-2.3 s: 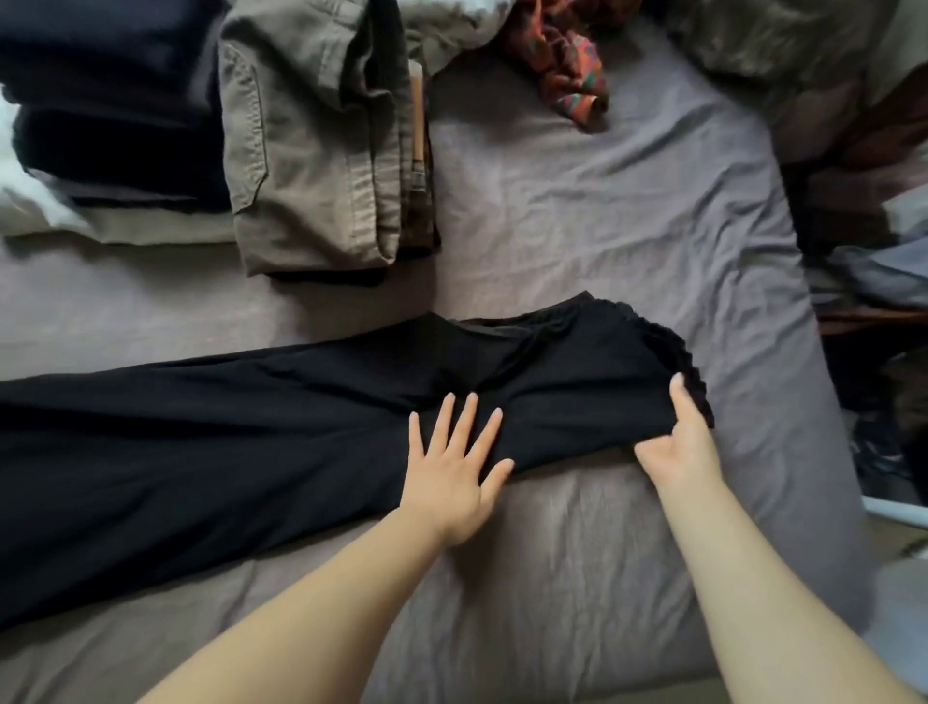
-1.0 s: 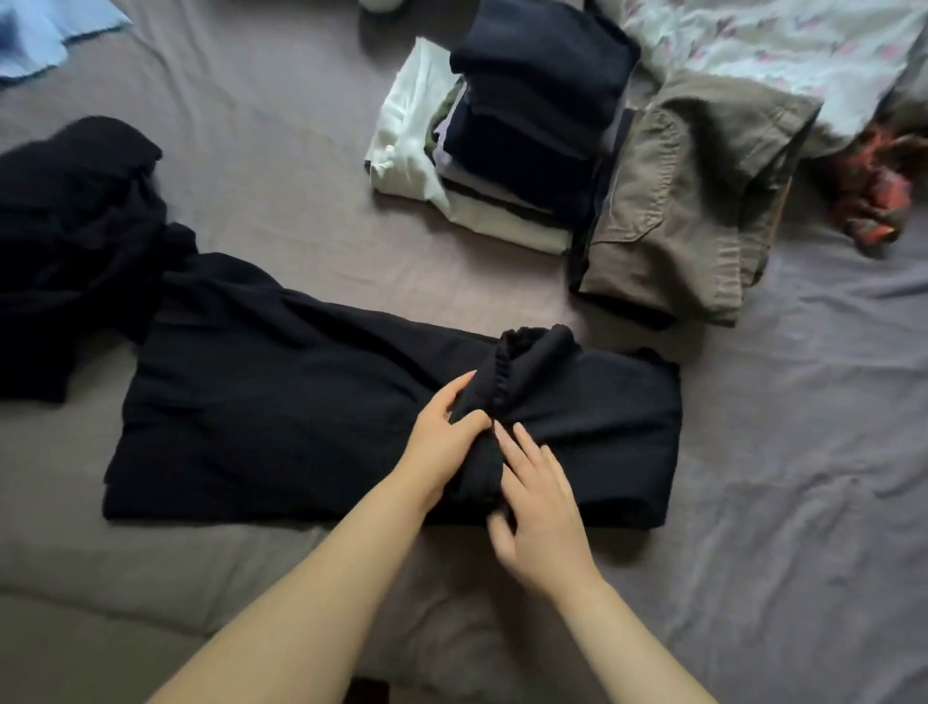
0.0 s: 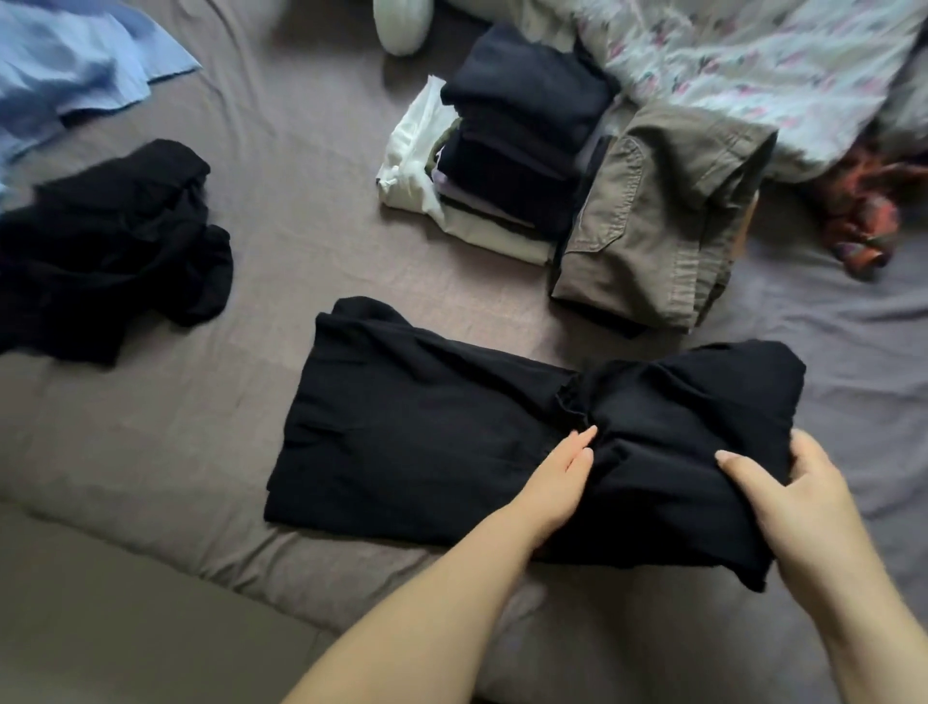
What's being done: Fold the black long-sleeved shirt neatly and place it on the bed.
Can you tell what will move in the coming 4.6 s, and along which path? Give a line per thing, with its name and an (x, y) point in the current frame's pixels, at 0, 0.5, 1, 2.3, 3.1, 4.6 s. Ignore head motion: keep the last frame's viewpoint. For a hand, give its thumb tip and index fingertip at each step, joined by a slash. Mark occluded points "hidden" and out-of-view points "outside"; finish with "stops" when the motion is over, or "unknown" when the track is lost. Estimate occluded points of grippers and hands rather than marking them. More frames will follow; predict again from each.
black long-sleeved shirt: (529, 450) (430, 436) (442, 438) (468, 466) (482, 450) (809, 332)
left hand: (595, 451)/(597, 430) (368, 405)/(374, 415) (512, 462)/(489, 415) (407, 434)/(378, 430) (421, 344)/(457, 391) (832, 281)/(765, 258)
right hand: (711, 448)/(726, 429) (391, 448)/(424, 425) (573, 422)/(608, 437) (454, 466)/(480, 440) (518, 442)/(533, 433) (848, 343)/(850, 336)

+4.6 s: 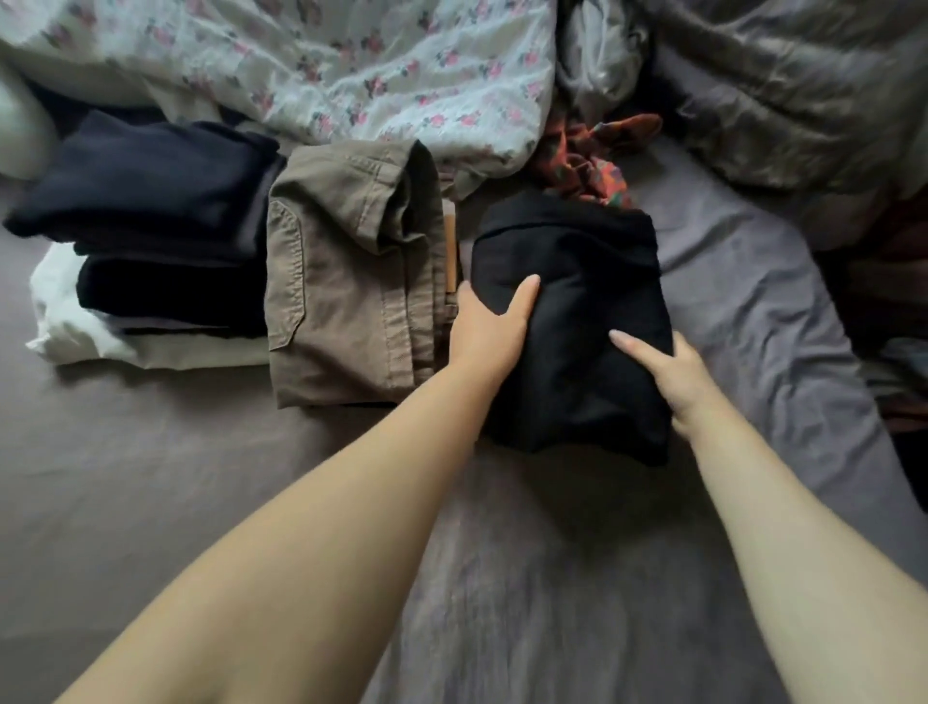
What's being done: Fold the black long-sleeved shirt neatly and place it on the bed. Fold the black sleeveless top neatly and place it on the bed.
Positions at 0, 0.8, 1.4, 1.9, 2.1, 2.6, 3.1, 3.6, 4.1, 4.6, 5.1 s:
black long-sleeved shirt: (573, 331) (554, 375) stops
left hand: (548, 282)/(495, 271) (477, 625)/(447, 542) outside outside outside outside outside outside outside outside outside
right hand: (604, 334)/(617, 316) (546, 512)/(549, 461) outside outside outside outside outside outside outside outside outside

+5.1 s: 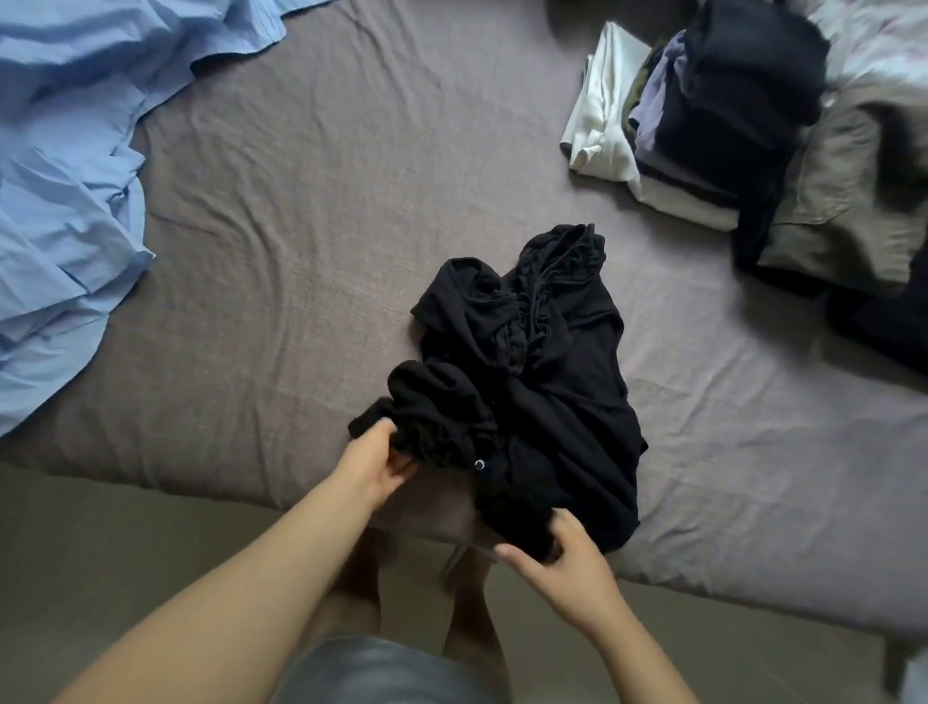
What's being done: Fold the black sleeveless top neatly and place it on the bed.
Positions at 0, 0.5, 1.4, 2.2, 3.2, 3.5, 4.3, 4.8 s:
black sleeveless ruffled top: (529, 389) (526, 418) (559, 379) outside hidden hidden (363, 258) (375, 260)
left hand: (403, 426)/(409, 425) (509, 340)/(505, 265) (459, 166)/(517, 189) unknown
right hand: (497, 543)/(516, 512) (544, 283)/(551, 298) (737, 179)/(684, 192) unknown

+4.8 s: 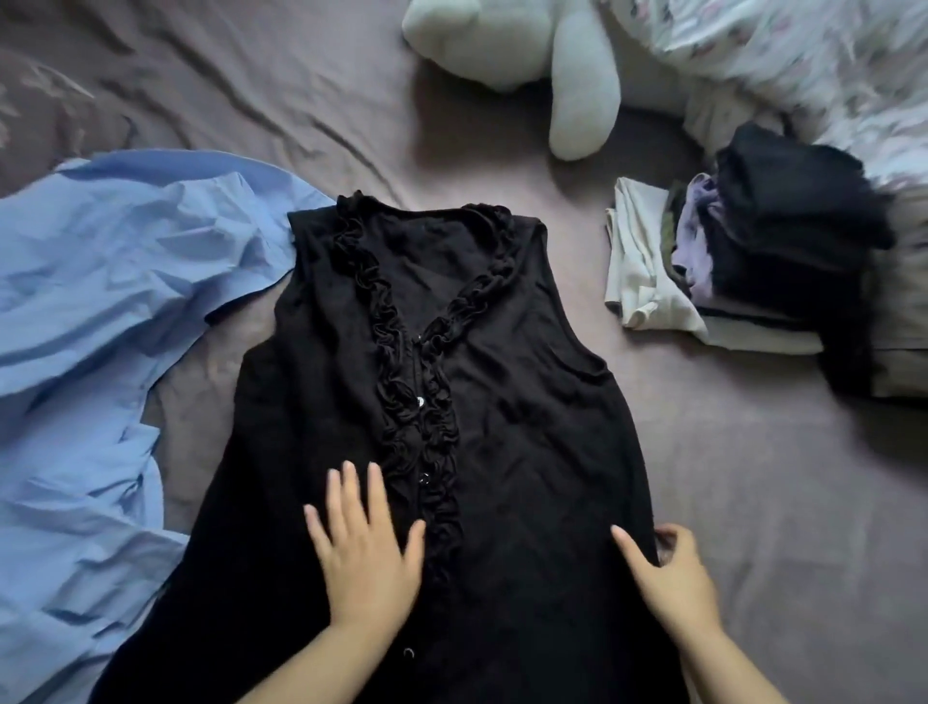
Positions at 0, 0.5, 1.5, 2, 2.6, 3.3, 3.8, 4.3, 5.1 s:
black sleeveless ruffled top: (435, 479) (402, 503) (331, 492) (265, 529) (321, 480) (357, 437) (328, 421) (332, 435) (335, 543)
left hand: (418, 526)/(372, 475) (652, 677)/(528, 585) outside outside (281, 562)/(274, 546) (302, 401)/(292, 387) (242, 405)/(239, 424) (246, 411)/(259, 433) outside
right hand: (613, 527)/(650, 535) (544, 532)/(539, 485) (276, 633)/(322, 586) outside (276, 629)/(278, 589) (455, 238)/(468, 217) (309, 235)/(320, 193) (368, 455)/(381, 435) outside

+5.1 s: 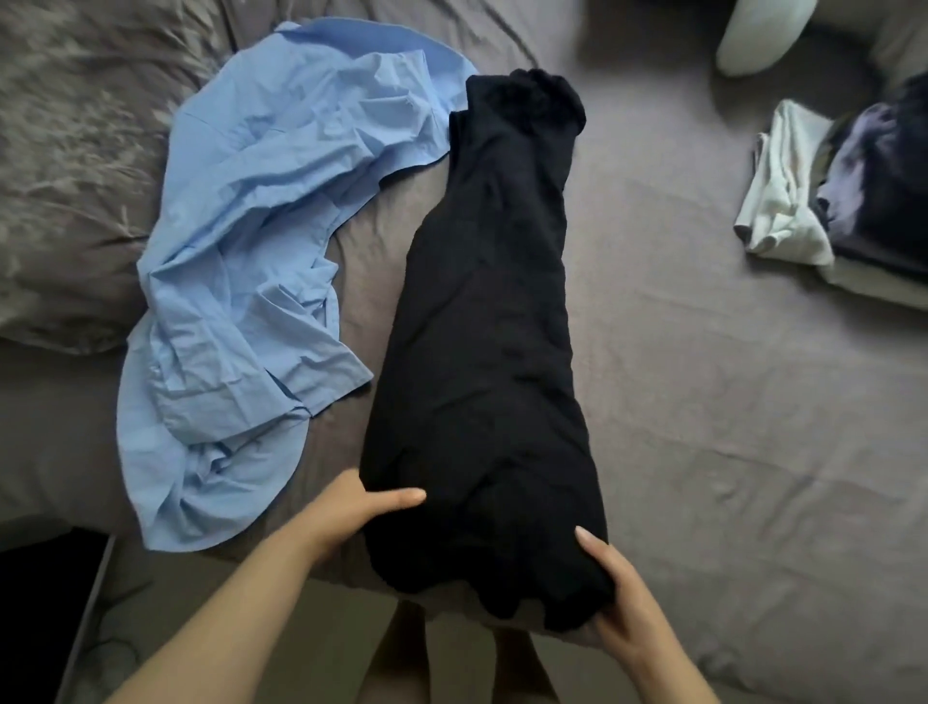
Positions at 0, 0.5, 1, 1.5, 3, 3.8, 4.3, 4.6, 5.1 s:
black sleeveless ruffled top: (486, 363) (502, 377) (505, 376) (505, 330) (498, 401) (499, 406) (500, 425) (500, 434) (507, 448)
left hand: (430, 502)/(417, 468) (417, 556)/(406, 546) (515, 385)/(498, 307) (565, 272)/(507, 223) (498, 286)/(494, 246) (440, 268)/(450, 280) (492, 288)/(445, 210) (481, 302)/(435, 276) (451, 373)/(442, 338)
right hand: (560, 533)/(542, 521) (614, 613)/(616, 616) (533, 511)/(534, 486) (564, 138)/(570, 164) (525, 240)/(550, 260) (546, 261)/(553, 259) (522, 263)/(545, 225) (538, 307)/(559, 290) (603, 363)/(608, 354)

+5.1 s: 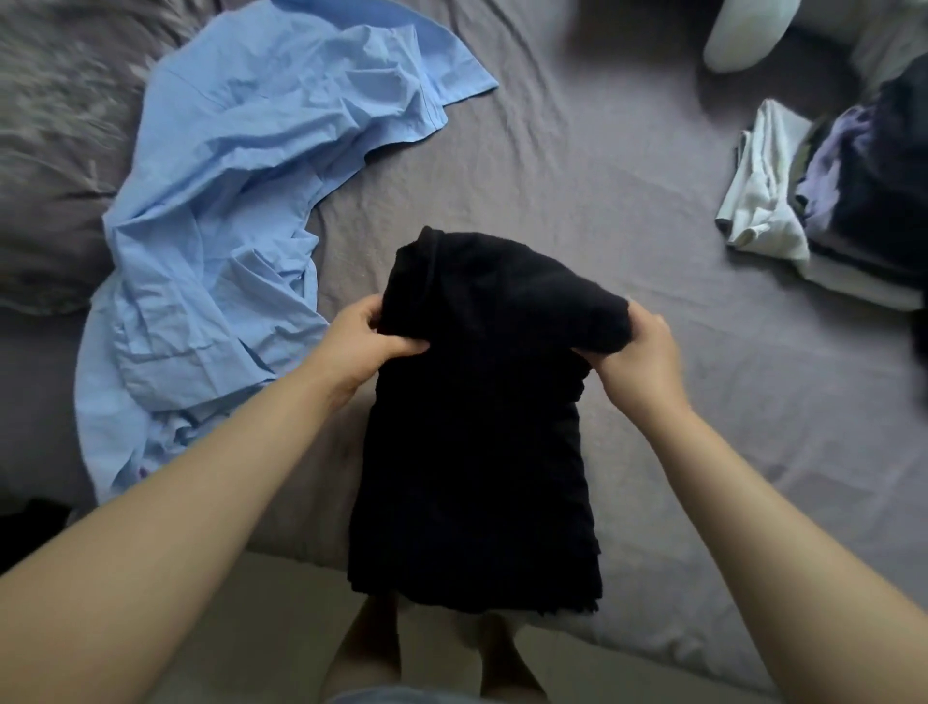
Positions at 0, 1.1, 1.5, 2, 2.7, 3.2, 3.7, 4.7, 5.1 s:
black sleeveless ruffled top: (481, 421) (477, 504) (487, 495) (714, 561) outside outside outside outside outside
left hand: (428, 343)/(420, 308) (354, 547)/(363, 506) (466, 524)/(429, 477) (836, 676)/(803, 547) outside outside outside outside outside
right hand: (582, 339)/(586, 329) (577, 558)/(568, 541) (538, 510)/(561, 498) outside outside outside outside outside outside

